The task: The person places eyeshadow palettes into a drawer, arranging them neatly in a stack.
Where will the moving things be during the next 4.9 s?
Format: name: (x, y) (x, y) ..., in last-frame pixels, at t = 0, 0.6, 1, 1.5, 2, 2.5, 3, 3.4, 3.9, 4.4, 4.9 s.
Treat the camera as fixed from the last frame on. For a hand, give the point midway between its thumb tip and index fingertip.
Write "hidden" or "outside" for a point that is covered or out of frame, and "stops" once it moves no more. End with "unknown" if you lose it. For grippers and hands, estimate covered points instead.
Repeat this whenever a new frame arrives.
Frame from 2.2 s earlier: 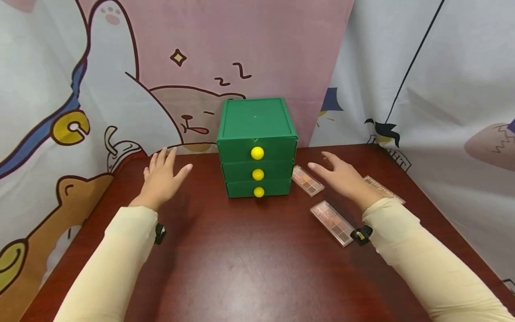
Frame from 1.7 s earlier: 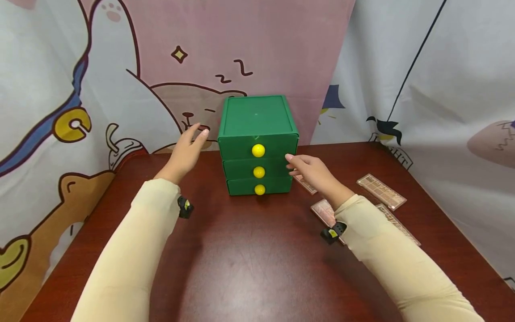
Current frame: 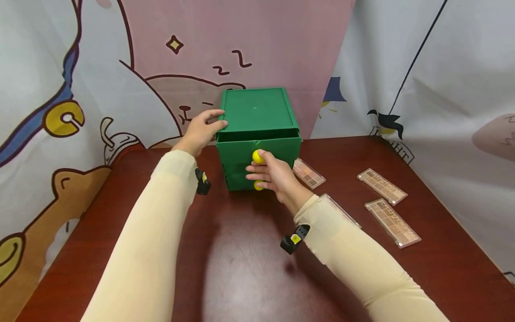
green drawer with yellow knob: (258, 148) (261, 158) (261, 165) (261, 170) stops
brown-toned eyeshadow palette: (393, 223) (393, 223) (393, 223) (393, 223) (393, 223) (393, 223) (393, 223) (393, 223) (392, 220) (393, 220) (385, 197)
right hand: (261, 158) (262, 176) (263, 194) (261, 208) (261, 215) (320, 201) (390, 190) (408, 208) (402, 222) (403, 225) (398, 203)

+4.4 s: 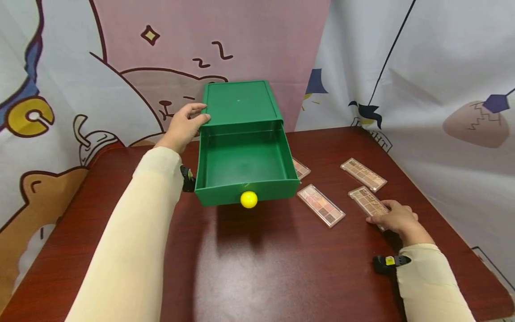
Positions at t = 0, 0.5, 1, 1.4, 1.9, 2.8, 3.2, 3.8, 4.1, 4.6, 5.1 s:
brown-toned eyeshadow palette: (373, 207) (366, 185) (339, 144) (309, 121) (264, 106) (227, 138) (226, 144) (229, 154) (232, 166) stops
right hand: (383, 211) (378, 191) (349, 150) (322, 126) (281, 111) (239, 135) (234, 142) (232, 150) (228, 144) (261, 97) (316, 126)

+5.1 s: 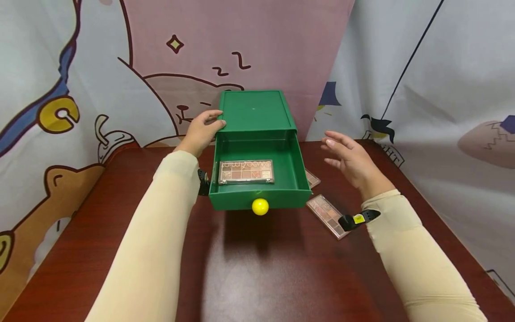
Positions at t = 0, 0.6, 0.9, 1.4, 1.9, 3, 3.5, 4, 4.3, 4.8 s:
pink-toned eyeshadow palette: (329, 216) (329, 216) (329, 216) (330, 216) (329, 215) (338, 171) (327, 130) (287, 121) (261, 121) (243, 142)
right hand: (331, 136) (342, 180) (340, 198) (338, 216) (339, 219) (350, 176) (339, 135) (301, 125) (277, 122) (253, 139)

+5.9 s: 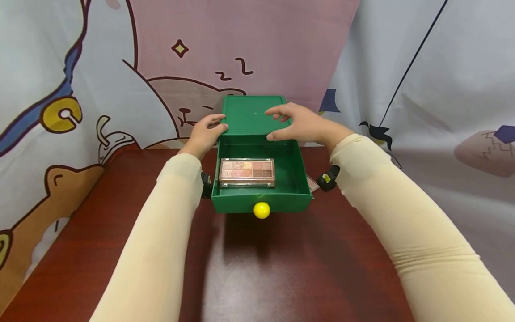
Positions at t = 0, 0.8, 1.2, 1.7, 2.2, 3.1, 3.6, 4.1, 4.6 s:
brown-toned eyeshadow palette: (370, 192) (370, 192) (370, 192) (371, 192) (371, 191) (357, 161) (339, 135) (306, 110) (266, 124)
right hand: (274, 125) (355, 150) (374, 174) (381, 191) (381, 196) (367, 165) (349, 139) (316, 115) (280, 126)

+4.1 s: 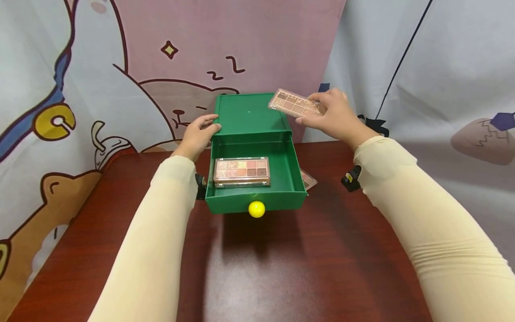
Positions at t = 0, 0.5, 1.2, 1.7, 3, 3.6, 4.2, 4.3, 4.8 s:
brown-toned eyeshadow palette: (296, 106) (257, 122) (240, 149) (238, 154) (242, 167) stops
pink-toned eyeshadow palette: (308, 180) (308, 180) (308, 180) (308, 180) (308, 180) (308, 180) (304, 178) (304, 178) (305, 166)
right hand: (308, 111) (271, 124) (248, 148) (244, 153) (314, 139) (309, 168) (310, 172) (310, 173) (311, 168)

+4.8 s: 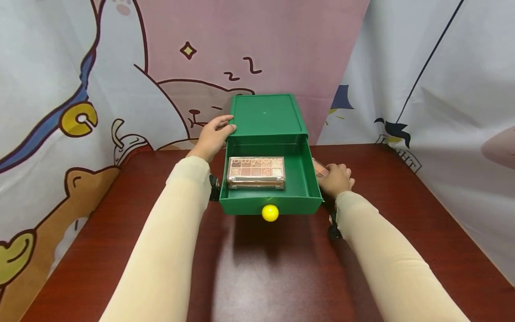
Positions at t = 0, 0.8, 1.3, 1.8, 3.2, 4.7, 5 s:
pink-toned eyeshadow palette: (320, 169) (324, 112) (293, 109) (264, 136) (256, 165) stops
right hand: (326, 171) (336, 116) (307, 113) (278, 137) (309, 117) (276, 215) (273, 210)

